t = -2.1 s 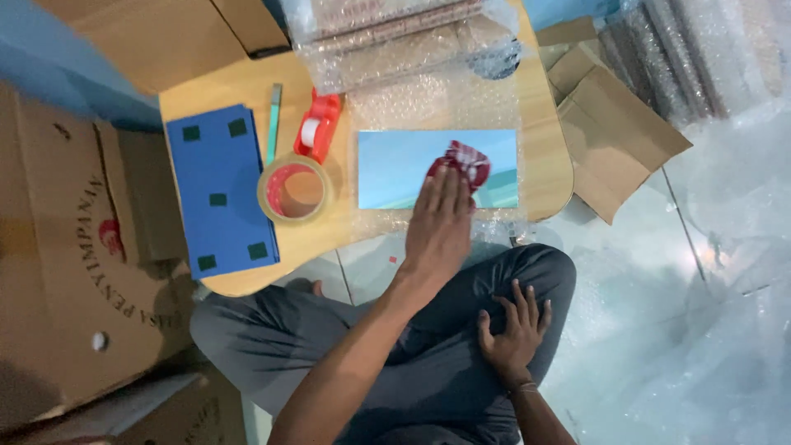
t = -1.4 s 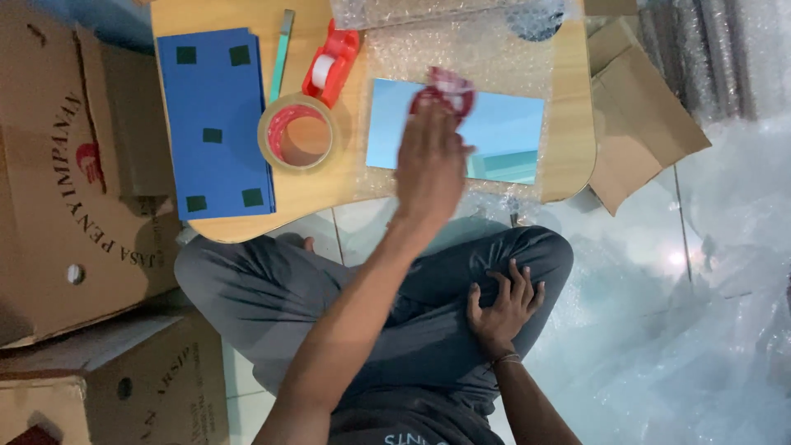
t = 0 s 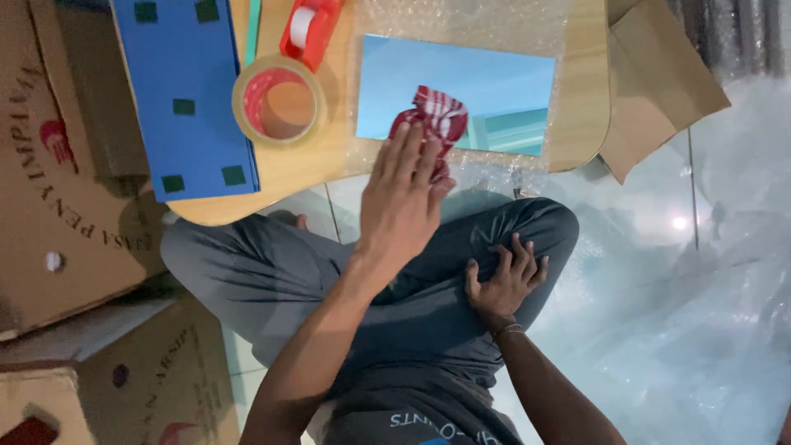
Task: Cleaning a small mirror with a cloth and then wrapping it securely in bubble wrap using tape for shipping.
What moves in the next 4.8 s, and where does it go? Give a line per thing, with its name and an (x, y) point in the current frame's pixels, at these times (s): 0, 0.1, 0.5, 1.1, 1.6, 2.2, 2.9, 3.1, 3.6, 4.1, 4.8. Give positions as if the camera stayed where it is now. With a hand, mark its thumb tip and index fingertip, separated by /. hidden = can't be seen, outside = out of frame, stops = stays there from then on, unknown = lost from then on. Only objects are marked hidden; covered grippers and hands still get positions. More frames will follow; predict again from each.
red and white patterned cloth: (431, 124) (417, 112) (405, 103) (421, 67) (406, 17) (458, 34) (395, 83) (403, 89) (433, 117) (525, 79) (566, 96)
left hand: (454, 175)/(432, 135) (443, 163)/(417, 125) (421, 141)/(410, 123) (412, 75)/(411, 81) (417, 67)/(407, 32) (459, 76)/(460, 56) (396, 120)/(402, 107) (403, 126)/(407, 112) (433, 150)/(434, 141) (500, 102)/(508, 103) (562, 124)/(542, 107)

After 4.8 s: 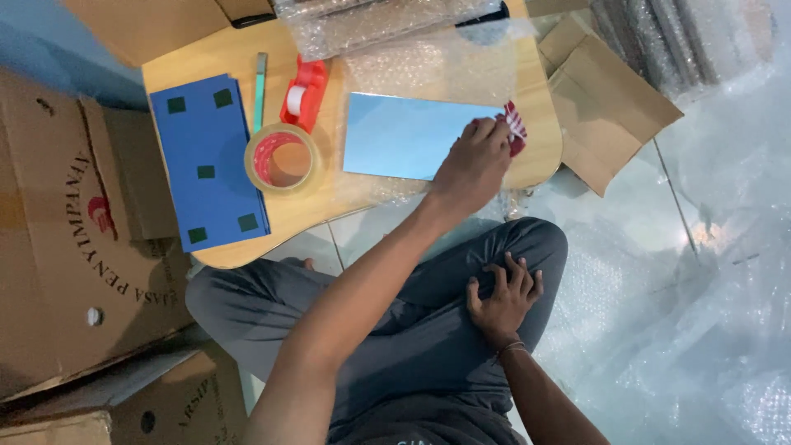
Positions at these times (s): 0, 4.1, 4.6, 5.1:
red and white patterned cloth: (512, 130) (389, 123) (387, 136) (393, 152)
left hand: (513, 152)/(496, 142) (414, 171)/(390, 136) (410, 175)/(390, 142) (399, 183)/(395, 154)

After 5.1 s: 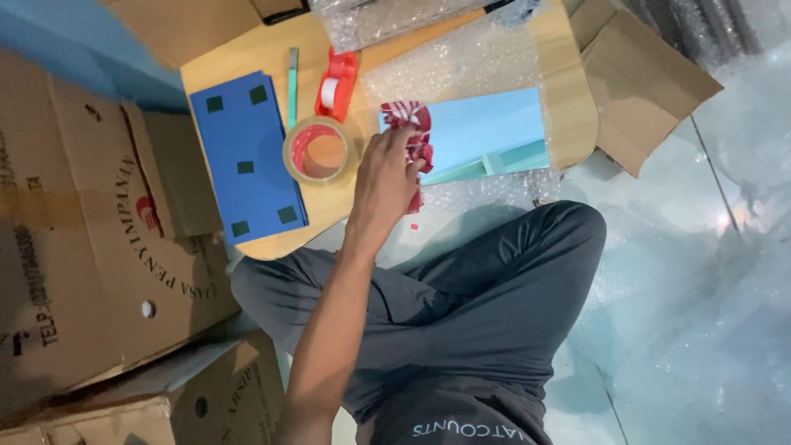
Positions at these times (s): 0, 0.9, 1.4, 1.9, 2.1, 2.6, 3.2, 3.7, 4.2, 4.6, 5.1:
red and white patterned cloth: (412, 133) (421, 106) (515, 123) (427, 161) (422, 185) (404, 147) (359, 220) (237, 178) (241, 187) stops
left hand: (419, 164)/(414, 135) (444, 113)/(437, 103) (518, 152)/(514, 136) (431, 183)/(432, 164) (419, 195)/(411, 182) (416, 160)/(422, 143) (352, 225)/(354, 200) (284, 197)/(260, 172) (412, 213)/(408, 173) (423, 185)/(419, 132) (429, 179)/(423, 97)
right hand: (559, 427)/(556, 420) (531, 263)/(590, 253) (531, 261)/(588, 252) (533, 261)/(588, 254) (533, 260)/(589, 254) (535, 260)/(589, 253) (538, 267)/(590, 258) (514, 268)/(562, 244) (502, 182)/(508, 165) (503, 194)/(513, 105) (510, 178)/(497, 82)

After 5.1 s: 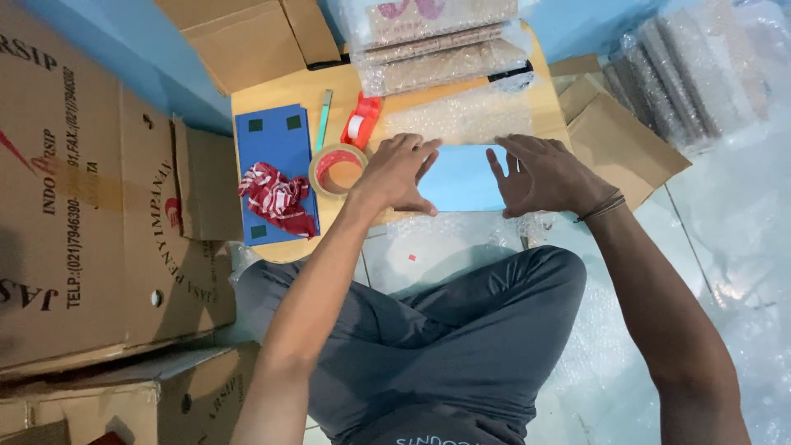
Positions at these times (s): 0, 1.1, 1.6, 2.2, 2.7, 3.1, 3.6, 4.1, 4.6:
small mirror with blue backing: (465, 178) (454, 179) (457, 179) (457, 176) (463, 175) (459, 175) (455, 163) stops
left hand: (436, 212)/(437, 144) (400, 131)/(414, 125) (462, 121)/(435, 150) (431, 111)/(421, 60) (444, 178)/(443, 130) (423, 225)/(438, 134) (416, 209)/(440, 118) (410, 206)/(435, 120) (414, 209)/(432, 122)
right hand: (506, 218)/(500, 139) (502, 220)/(514, 145) (502, 220)/(513, 148) (504, 215)/(513, 146) (506, 219)/(520, 145) (505, 220)/(520, 133) (505, 211)/(525, 118) (490, 215)/(531, 115) (500, 223)/(525, 156)

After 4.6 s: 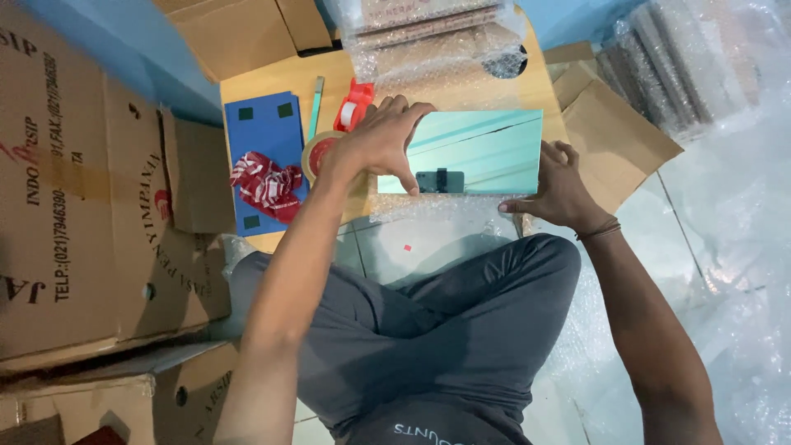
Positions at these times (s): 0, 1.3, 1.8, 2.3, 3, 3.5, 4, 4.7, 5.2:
small mirror with blue backing: (460, 152) (478, 125) (476, 174) (463, 168) (454, 164) stops
left hand: (413, 197)/(431, 109) (435, 162)/(438, 116) (423, 211)/(454, 128) (434, 213)/(455, 127) (429, 209)/(444, 132) stops
right hand: (500, 211)/(525, 143) (572, 138)/(581, 129) (559, 164)/(574, 169) (543, 199)/(560, 135) (516, 215)/(517, 123) (516, 213)/(518, 126) stops

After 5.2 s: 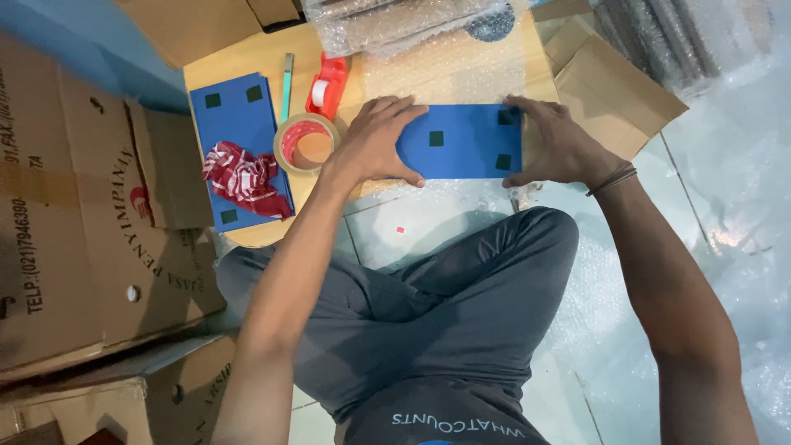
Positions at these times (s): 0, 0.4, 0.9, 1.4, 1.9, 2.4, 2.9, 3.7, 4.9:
clear bubble wrap sheet: (445, 83) (445, 83) (445, 83) (445, 83) (421, 103) (407, 101) (365, 106) (359, 95) (373, 163)
left hand: (421, 193)/(425, 111) (422, 189)/(424, 112) (425, 184)/(426, 108) (412, 200)/(423, 161) (416, 177)/(410, 178) (411, 170)/(408, 163) (409, 170)/(404, 164) (415, 186)/(412, 170) (406, 182)/(407, 171)
right hand: (508, 190)/(509, 101) (511, 191)/(507, 104) (509, 190)/(510, 95) (482, 186)/(485, 160) (480, 173)/(485, 165) (487, 175)/(486, 152) (441, 183)/(437, 152) (432, 162)/(437, 144) (430, 165)/(435, 147)

